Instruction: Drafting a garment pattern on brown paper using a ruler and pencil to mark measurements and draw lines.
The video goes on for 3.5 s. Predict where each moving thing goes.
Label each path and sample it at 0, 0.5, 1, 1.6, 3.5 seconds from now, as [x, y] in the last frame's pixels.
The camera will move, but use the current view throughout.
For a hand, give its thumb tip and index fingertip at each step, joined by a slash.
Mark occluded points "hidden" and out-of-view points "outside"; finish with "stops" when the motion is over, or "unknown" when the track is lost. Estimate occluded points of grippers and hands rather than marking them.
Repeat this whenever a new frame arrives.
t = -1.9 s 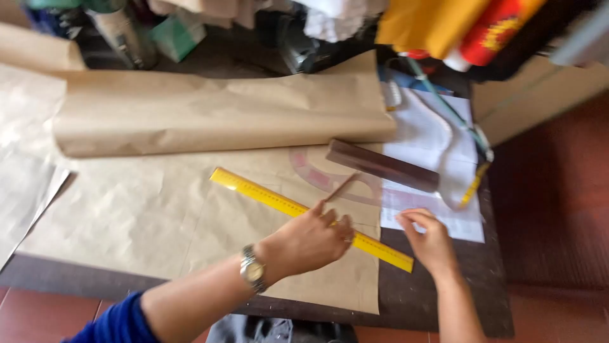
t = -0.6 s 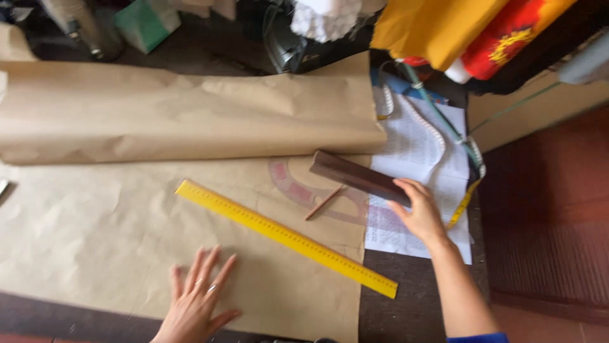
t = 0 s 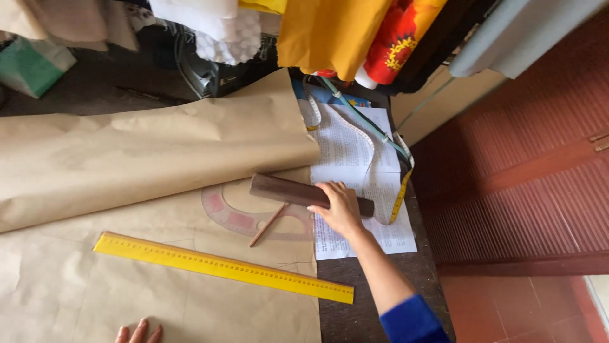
dark wooden block: [309, 195] [420, 263] [396, 243] [368, 216] [378, 207]
measuring tape: [371, 157] [371, 157] [371, 157] [371, 157] [380, 123]
right hand: [310, 209]/[317, 186] [412, 274]/[429, 271] [394, 260]/[409, 245] [367, 226]/[377, 214] [397, 133]/[400, 136]

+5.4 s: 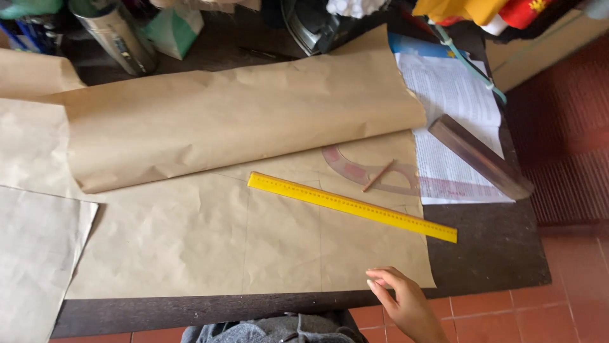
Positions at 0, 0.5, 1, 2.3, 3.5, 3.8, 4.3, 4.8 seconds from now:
yellow straight ruler: [352, 206] [352, 206] [352, 206] [352, 206] [352, 206] [353, 204] [349, 210] [363, 261]
wooden pencil: [379, 176] [379, 176] [379, 176] [379, 176] [430, 202] [415, 215] [405, 213] [416, 249]
right hand: [373, 284]/[366, 276] [393, 270]/[386, 265] [401, 251]/[403, 228] [417, 233]/[412, 221] [430, 215]/[422, 206] [405, 224]/[406, 216] [403, 236]/[404, 224] [420, 271]/[415, 265]

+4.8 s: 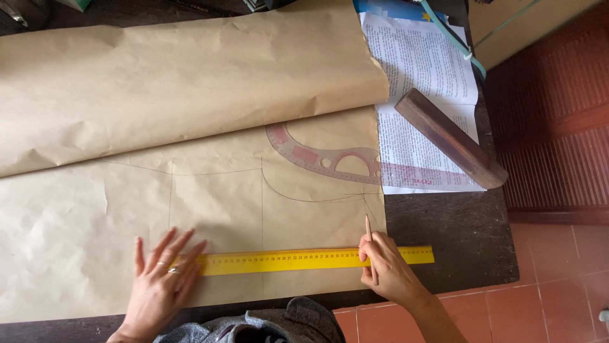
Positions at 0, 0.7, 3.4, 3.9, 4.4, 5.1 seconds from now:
yellow straight ruler: [306, 259] [303, 254] [195, 270] [196, 217] [197, 176] [132, 230]
wooden pencil: [370, 244] [423, 248] hidden hidden hidden hidden
left hand: [198, 270]/[202, 242] [214, 270]/[219, 250] [153, 251]/[143, 260] outside outside outside
right hand: [373, 268]/[366, 263] [414, 249]/[406, 239] unknown

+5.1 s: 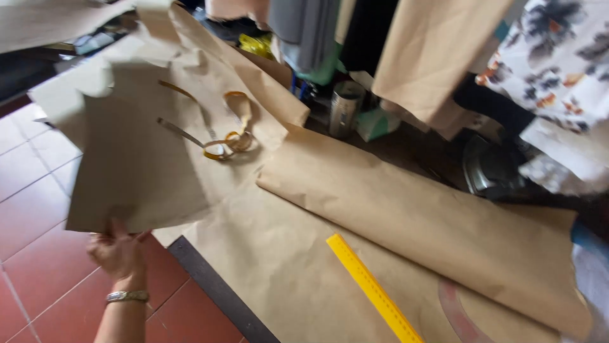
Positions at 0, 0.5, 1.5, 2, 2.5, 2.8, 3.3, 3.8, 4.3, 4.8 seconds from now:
yellow straight ruler: [379, 295] outside outside outside outside [391, 318] [260, 248] [301, 322] outside outside
cut paper pattern piece: [138, 157] [282, 239] [430, 232] [408, 253] [421, 246] [421, 246] [421, 246] [421, 246] [410, 264] [398, 323]
left hand: [117, 218]/[127, 225] [233, 270]/[251, 262] [252, 184]/[250, 190] [316, 183]/[315, 183] [328, 190]/[323, 171] [366, 322]/[371, 307] [273, 276]/[281, 264] outside outside outside

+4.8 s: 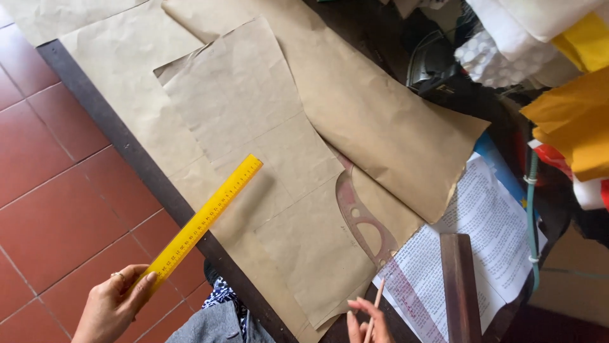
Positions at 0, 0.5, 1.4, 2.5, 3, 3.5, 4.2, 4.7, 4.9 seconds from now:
yellow straight ruler: [176, 252] [141, 245] [91, 195] [133, 197] [162, 185] [168, 178] [165, 179] stops
wooden pencil: [374, 310] [346, 248] [302, 235] [301, 241] [303, 243] [303, 244] [302, 243] [350, 215] [350, 214]
cut paper pattern piece: [276, 176] [258, 157] [256, 154] [245, 167] [248, 167] stops
left hand: [152, 279]/[158, 273] [122, 274]/[125, 268] [68, 227]/[72, 223] [113, 215]/[118, 210] [160, 188]/[157, 183] [167, 179]/[158, 181] stops
right hand: [350, 315]/[359, 299] [330, 253]/[332, 238] [281, 242]/[289, 221] [279, 259]/[285, 233] [281, 259]/[286, 235] [281, 260]/[286, 235] [282, 257]/[285, 235] [324, 220]/[337, 207] [324, 218]/[338, 206]

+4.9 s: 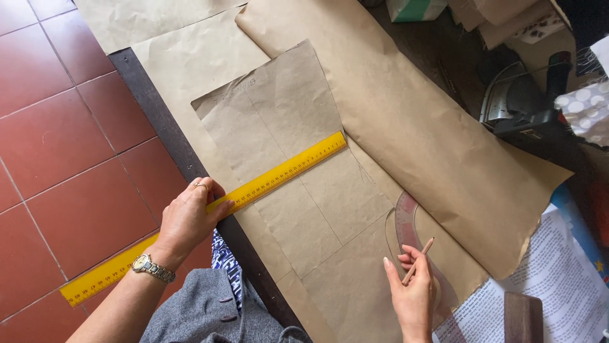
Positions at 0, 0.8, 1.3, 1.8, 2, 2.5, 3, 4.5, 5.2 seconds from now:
wooden pencil: [418, 261] [413, 258] [412, 260] [413, 260] [414, 260] [385, 251] [378, 253] stops
right hand: [387, 262]/[403, 250] [387, 256]/[397, 250] [386, 257]/[395, 252] [385, 258]/[394, 252] [388, 257]/[398, 251] [362, 251]/[372, 239] [361, 252]/[365, 241] stops

